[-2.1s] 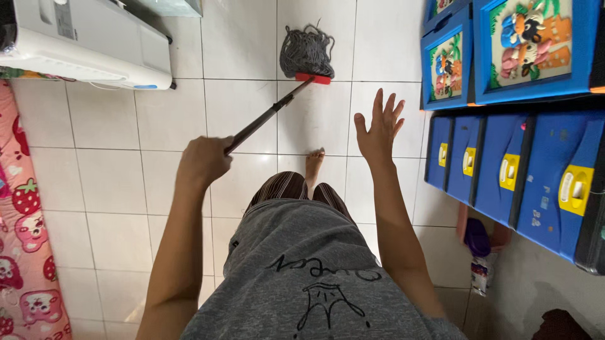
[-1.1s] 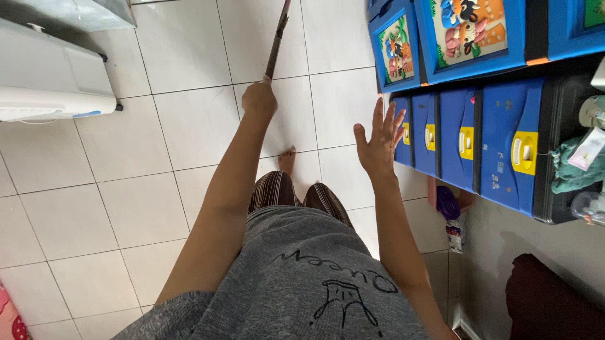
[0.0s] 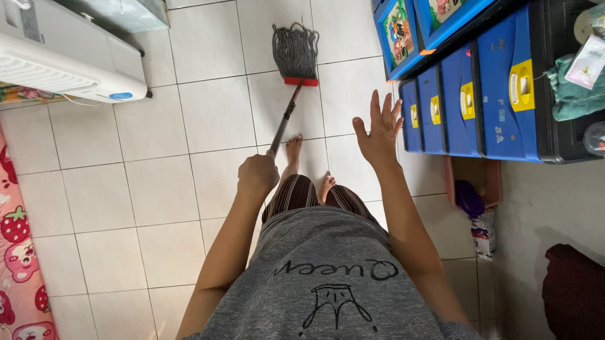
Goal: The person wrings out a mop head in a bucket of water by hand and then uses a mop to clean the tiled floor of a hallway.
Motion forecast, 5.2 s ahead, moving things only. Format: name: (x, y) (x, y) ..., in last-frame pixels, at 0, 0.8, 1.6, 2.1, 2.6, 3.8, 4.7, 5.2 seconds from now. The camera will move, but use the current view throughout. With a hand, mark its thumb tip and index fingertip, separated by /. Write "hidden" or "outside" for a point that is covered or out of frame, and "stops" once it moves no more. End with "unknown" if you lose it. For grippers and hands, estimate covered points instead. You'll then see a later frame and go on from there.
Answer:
string mop with grey strands, red clamp and brown handle: (295, 95) (301, 50) outside outside (333, 67) (347, 14) outside (369, 9)
left hand: (269, 164)/(267, 152) (273, 127)/(268, 111) (292, 50)/(291, 32) (296, 80)/(294, 62) (311, 147)/(306, 129) (312, 93)/(314, 75) (334, 39)/(333, 21) (338, 88)/(336, 72)
right hand: (354, 120)/(375, 93) (357, 93)/(378, 67) (370, 50)/(394, 26) (385, 67)/(408, 43) (397, 112)/(419, 87) (400, 70)/(424, 45) (416, 56)/(441, 36) (436, 93)/(461, 70)

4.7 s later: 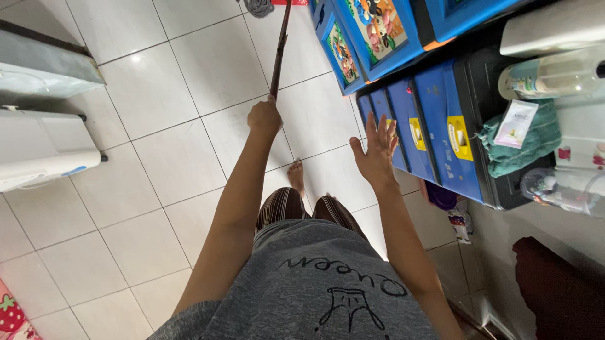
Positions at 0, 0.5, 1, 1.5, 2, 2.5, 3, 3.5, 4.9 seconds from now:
string mop with grey strands, red clamp and brown handle: (285, 28) (298, 90) (326, 191) (330, 193) (320, 132) (298, 39) (296, 33) (312, 96) (357, 196)
left hand: (272, 115)/(267, 94) (285, 169)/(281, 150) (304, 252)/(301, 236) (315, 253)/(310, 241) (307, 197)/(301, 183) (292, 119)/(285, 105) (297, 114)/(288, 99) (313, 174)/(303, 157) (362, 254)/(351, 231)
right hand: (351, 139)/(372, 113) (376, 172)/(396, 146) (381, 213)/(399, 186) (383, 220)/(398, 194) (376, 182)/(392, 155) (373, 139)/(389, 111) (374, 139)/(392, 112) (380, 179)/(395, 150) (404, 252)/(398, 234)

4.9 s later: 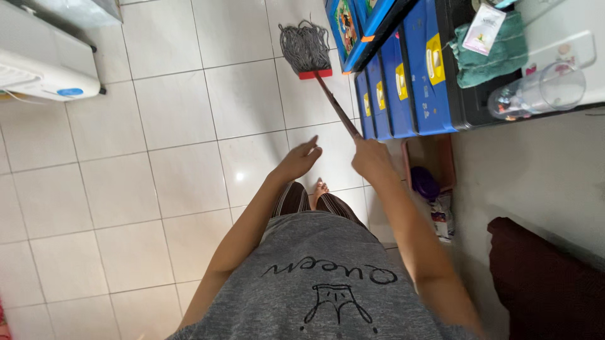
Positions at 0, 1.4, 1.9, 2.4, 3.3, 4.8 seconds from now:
string mop with grey strands, red clamp and brown handle: (323, 86) (321, 48) (342, 131) (356, 188) (329, 119) (357, 204)
left hand: (321, 150)/(315, 136) (288, 122)/(279, 94) (326, 185)/(318, 160) (331, 216)/(322, 192) (286, 177)/(274, 152) (340, 243)/(331, 221)
right hand: (362, 153)/(360, 139) (356, 128)/(355, 115) (383, 206)/(382, 192) (396, 249)/(400, 233) (379, 190)/(384, 183) (407, 276)/(408, 253)

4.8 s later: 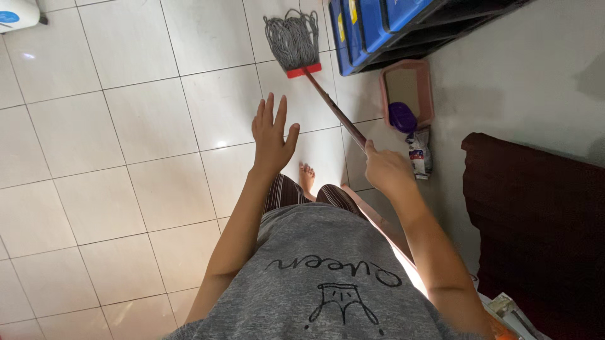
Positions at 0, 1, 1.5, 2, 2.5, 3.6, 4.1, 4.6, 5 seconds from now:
string mop with grey strands, red clamp and brown handle: (317, 86) outside outside (291, 27) (308, 96) outside outside (263, 42) (285, 110)
left hand: (297, 125)/(284, 98) (233, 61)/(213, 28) (221, 58)/(198, 25) (264, 100)/(244, 69) (287, 138)/(268, 111) (221, 79)/(197, 49) (200, 76)/(172, 47) (233, 111)/(206, 83) (261, 148)/(236, 125)
right hand: (371, 162)/(373, 142) (327, 46)/(331, 31) (318, 56)/(321, 41) (342, 114)/(340, 94) (372, 152)/(367, 132) (312, 46)/(314, 37) (301, 48)/(301, 34) (323, 107)/(318, 93) (340, 159)/(338, 148)

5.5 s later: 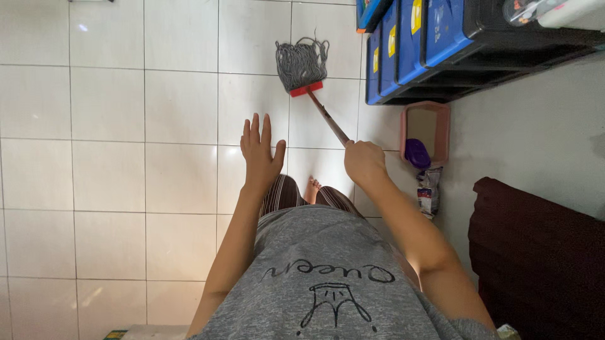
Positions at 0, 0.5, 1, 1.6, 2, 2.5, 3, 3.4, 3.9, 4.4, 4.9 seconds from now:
string mop with grey strands, red clamp and brown handle: (317, 102) (293, 42) outside (272, 21) (269, 78) (273, 102) (264, 71) (245, 13) outside (231, 13) (230, 87)
left hand: (283, 143)/(267, 115) (245, 103)/(228, 74) (197, 73)/(179, 41) (208, 89)/(192, 61) (237, 119)/(224, 91) (240, 137)/(227, 110) (218, 114)/(203, 88) (174, 74)/(157, 45) (139, 54)/(119, 23) (157, 76)/(139, 46) (195, 122)/(177, 94)
right hand: (354, 151)/(354, 149) (333, 94)/(333, 92) (308, 59)/(310, 54) (307, 91)/(308, 77) (317, 150)/(313, 134) (328, 155)/(327, 142) (305, 127)/(308, 122) (284, 77)/(287, 70) (265, 59)/(269, 52) (270, 90)/(273, 78) (284, 154)/(282, 137)

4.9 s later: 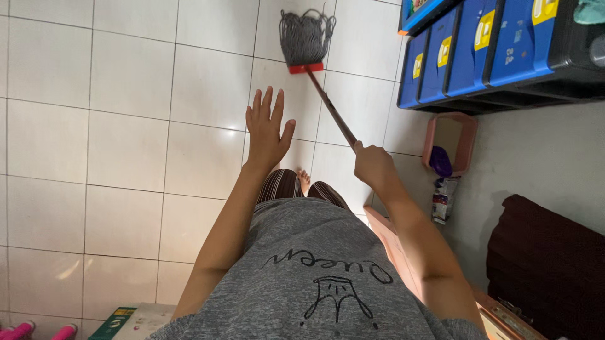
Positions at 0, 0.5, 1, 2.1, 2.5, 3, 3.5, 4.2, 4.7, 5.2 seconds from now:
string mop with grey strands, red clamp and brown handle: (318, 87) (321, 98) (303, 42) outside (284, 37) (292, 104) (295, 88) outside outside outside
left hand: (293, 122)/(282, 92) (295, 136)/(283, 108) (261, 88)/(246, 56) (203, 56)/(185, 22) (238, 95)/(222, 63) (273, 135)/(261, 105) (264, 131)/(251, 102) (196, 58)/(178, 25) (163, 46)/(144, 14) (183, 70)/(162, 38)
right hand: (364, 161)/(361, 142) (370, 150)/(367, 142) (340, 100)/(341, 95) (312, 58)/(314, 50) (319, 112)/(319, 98) (330, 176)/(332, 153) (326, 145)/(330, 137) (294, 51)/(297, 44) (277, 34)/(281, 23) (287, 76)/(291, 65)

